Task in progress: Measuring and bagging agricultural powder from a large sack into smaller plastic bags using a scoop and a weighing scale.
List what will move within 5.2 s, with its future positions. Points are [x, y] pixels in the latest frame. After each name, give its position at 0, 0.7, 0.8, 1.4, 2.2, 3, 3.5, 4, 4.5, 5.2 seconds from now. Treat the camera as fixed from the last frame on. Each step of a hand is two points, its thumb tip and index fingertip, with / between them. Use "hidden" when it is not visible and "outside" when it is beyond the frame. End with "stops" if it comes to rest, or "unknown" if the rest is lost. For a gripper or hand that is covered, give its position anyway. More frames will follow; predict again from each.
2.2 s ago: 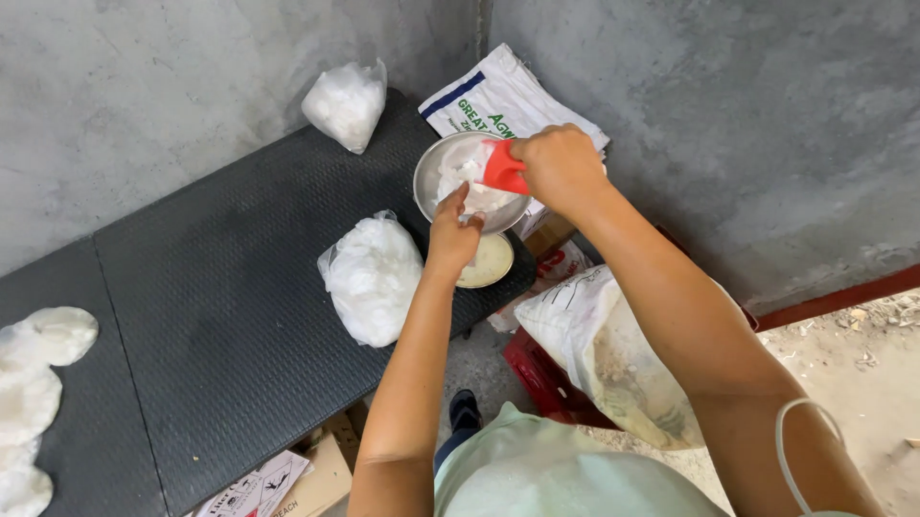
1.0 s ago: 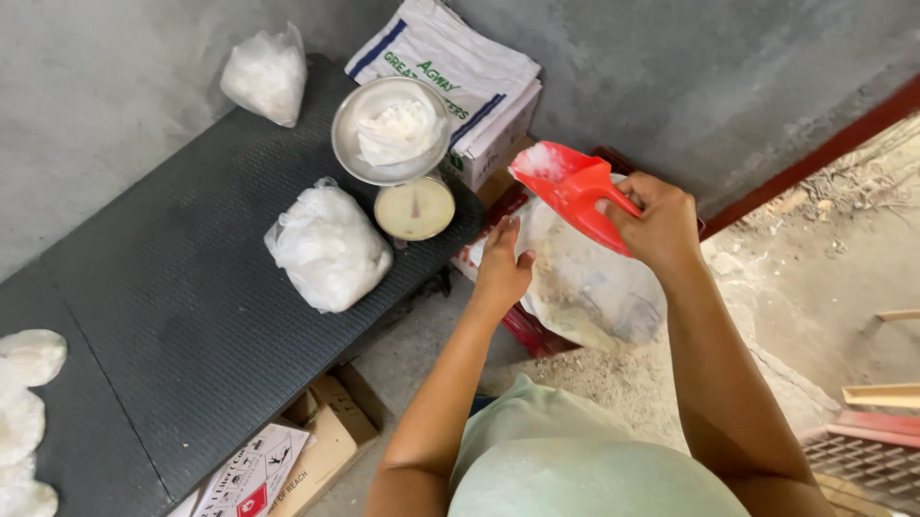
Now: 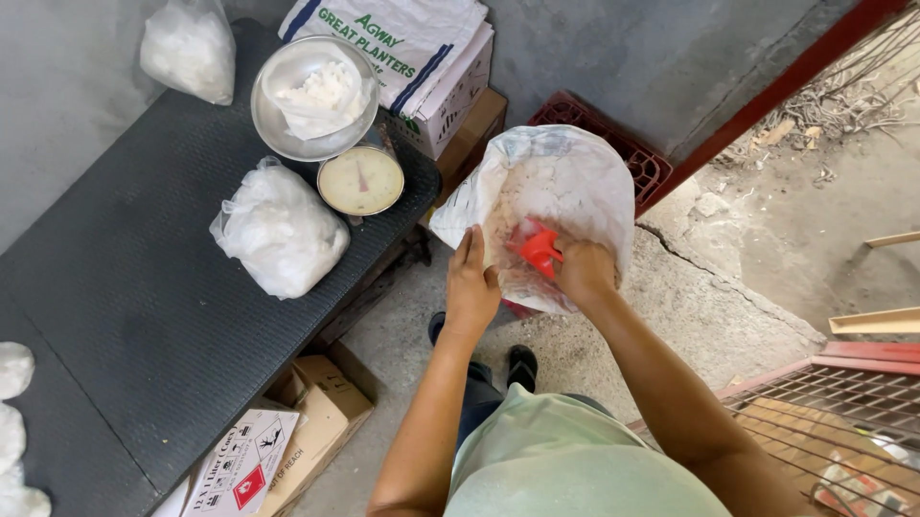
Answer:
red plastic scoop: [540, 250] [533, 246] [531, 246] [552, 230] [330, 91] [385, 105] [571, 212] [542, 263] [519, 258] [519, 258]
small plastic bag of white powder: [319, 101] [319, 101] [319, 101] [319, 101] [300, 114] [313, 106] [313, 106] [313, 106] [313, 106] [310, 116]
left hand: [492, 269]/[474, 226] [493, 269]/[482, 228] [497, 267]/[485, 228] [486, 241]/[470, 203] [302, 151]/[263, 115] [346, 170]/[314, 134] [475, 219]/[461, 183] [475, 245]/[458, 211] [336, 198]/[308, 163] [263, 142]/[262, 130]
right hand: [553, 261]/[557, 249] [550, 256]/[552, 243] [548, 257]/[550, 244] [581, 246]/[583, 242] [356, 91]/[348, 78] [411, 114]/[423, 99] [593, 215]/[607, 202] [538, 240]/[546, 219] [415, 156]/[423, 136] [350, 75]/[352, 67]

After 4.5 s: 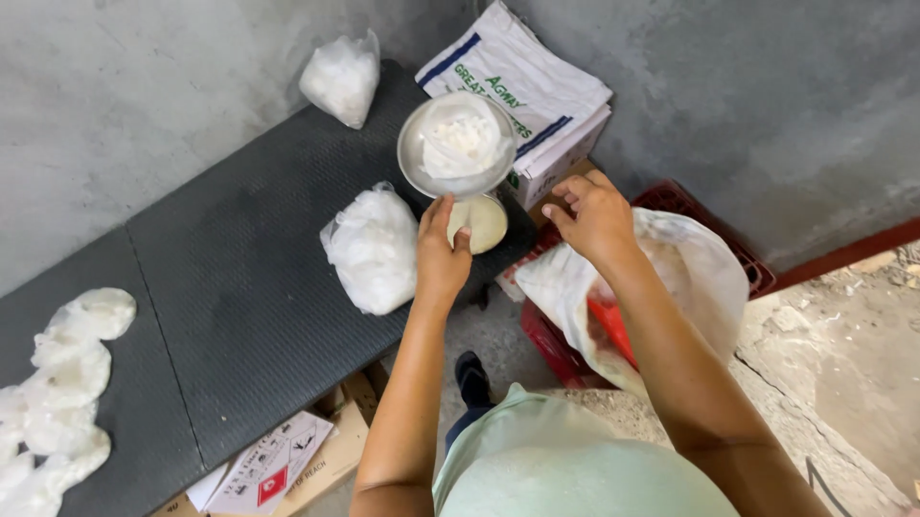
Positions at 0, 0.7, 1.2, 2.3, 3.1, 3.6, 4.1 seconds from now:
small plastic bag of white powder: [461, 142] [453, 153] [435, 124] [457, 137] [446, 174] [462, 159] [465, 138]
left hand: [463, 229]/[450, 194] [407, 166]/[410, 156] [389, 100]/[384, 94] [467, 129]/[471, 132] [459, 147]/[462, 162] [457, 137]/[455, 130] [445, 106]/[448, 95]
right hand: [546, 210]/[558, 194] [495, 126]/[498, 120] [500, 55]/[505, 30] [447, 25]/[446, 8] [419, 111]/[409, 84] [501, 153]/[494, 157] [472, 106]/[461, 104]

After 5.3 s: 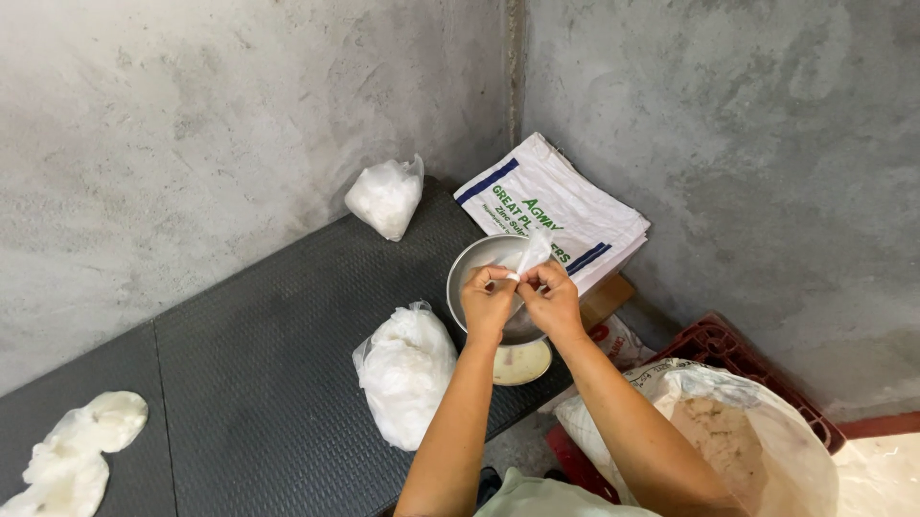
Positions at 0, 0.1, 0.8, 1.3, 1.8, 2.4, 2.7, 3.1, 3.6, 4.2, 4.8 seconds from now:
small plastic bag of white powder: [523, 276] [519, 278] [505, 281] [510, 303] [520, 308] [520, 308] [520, 308] [520, 308] [513, 306] [451, 328] outside
left hand: [511, 277]/[510, 274] [511, 280]/[508, 277] [507, 284]/[504, 280] [492, 303]/[495, 278] [487, 342]/[473, 310] [546, 462]/[532, 428] [528, 449]/[513, 414] [503, 349]/[478, 315] [495, 324]/[493, 312] [416, 351]/[409, 350] outside
right hand: [519, 283]/[523, 282] [521, 283]/[524, 280] [518, 279]/[522, 278] [539, 286]/[545, 276] [592, 346]/[602, 333] [664, 476]/[672, 455] [635, 459]/[642, 440] [575, 327]/[576, 313] [527, 289]/[518, 282] [477, 292]/[478, 288] [288, 488]/[285, 483]

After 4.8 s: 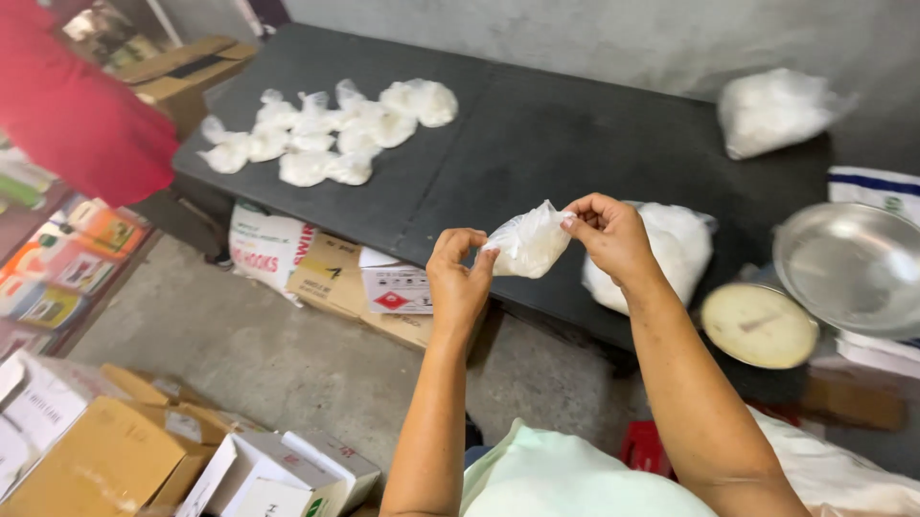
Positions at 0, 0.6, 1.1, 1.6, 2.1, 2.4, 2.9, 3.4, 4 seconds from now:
small plastic bag of white powder: [528, 241] [388, 209] [406, 147] [431, 132] [434, 127] [431, 130] [415, 142] stops
left hand: [491, 247]/[483, 240] [349, 210]/[341, 206] [373, 139]/[367, 137] [403, 120]/[399, 120] [409, 121]/[409, 124] [410, 126]/[409, 127] [420, 124]/[419, 119] [431, 146]/[435, 139] [442, 187]/[452, 178]
right hand: [562, 220]/[562, 216] [419, 191]/[419, 190] [432, 138]/[433, 136] [455, 126]/[456, 124] [456, 125]/[455, 122] [453, 125]/[450, 123] [439, 130]/[442, 117] [441, 143]/[447, 126] [439, 203]/[456, 189]

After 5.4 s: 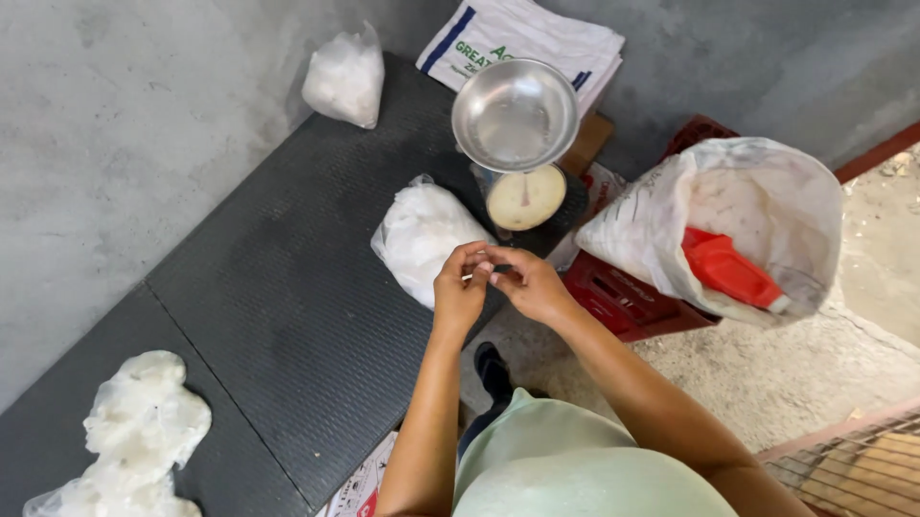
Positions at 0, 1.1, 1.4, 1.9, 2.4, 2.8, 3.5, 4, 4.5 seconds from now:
empty clear plastic bag: hidden [416, 235] [406, 230] [349, 235] [345, 226] [391, 181] [408, 200] [409, 207] [432, 171]
left hand: [484, 266]/[483, 245] [420, 253]/[413, 240] [396, 238]/[398, 237] [328, 246]/[327, 244] [322, 241]/[325, 234] [398, 209]/[379, 193] [392, 201]/[372, 237] [399, 194]/[380, 173] [392, 174]/[379, 155]
right hand: [492, 278]/[487, 248] [447, 233]/[439, 208] [436, 234]/[426, 207] [441, 221]/[431, 206] [415, 224]/[408, 217] [410, 198]/[409, 196] [427, 176]/[418, 170] [402, 186]/[392, 169] [479, 134]/[467, 129]

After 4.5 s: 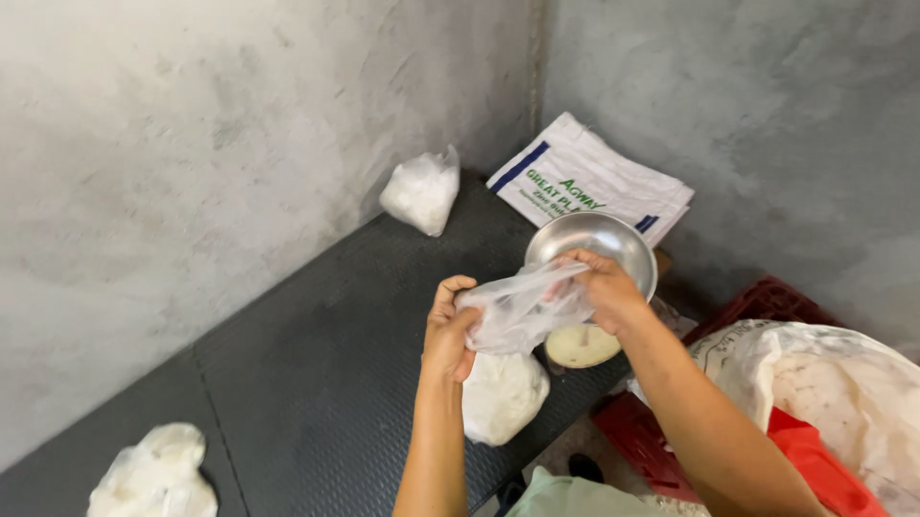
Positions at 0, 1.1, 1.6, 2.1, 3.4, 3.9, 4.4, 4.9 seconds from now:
red plastic scoop: [812, 460] [812, 460] [812, 460] [812, 460] [764, 421] [834, 447] [845, 414] [823, 387]
empty clear plastic bag: [520, 307] [588, 252] [601, 254] [618, 259] stops
left hand: [480, 304]/[471, 286] [549, 289]/[532, 251] [596, 302]/[573, 255] [619, 326]/[609, 281] [741, 378]/[728, 336] [817, 335]/[818, 314] [816, 329]/[818, 318] [731, 342]/[713, 314]
right hand: [565, 271]/[554, 265] [641, 260]/[620, 220] [640, 271]/[608, 220] [653, 332]/[642, 279] [789, 452]/[788, 430] [842, 471]/[845, 471] [848, 434]/[845, 430] [817, 409]/[821, 400]

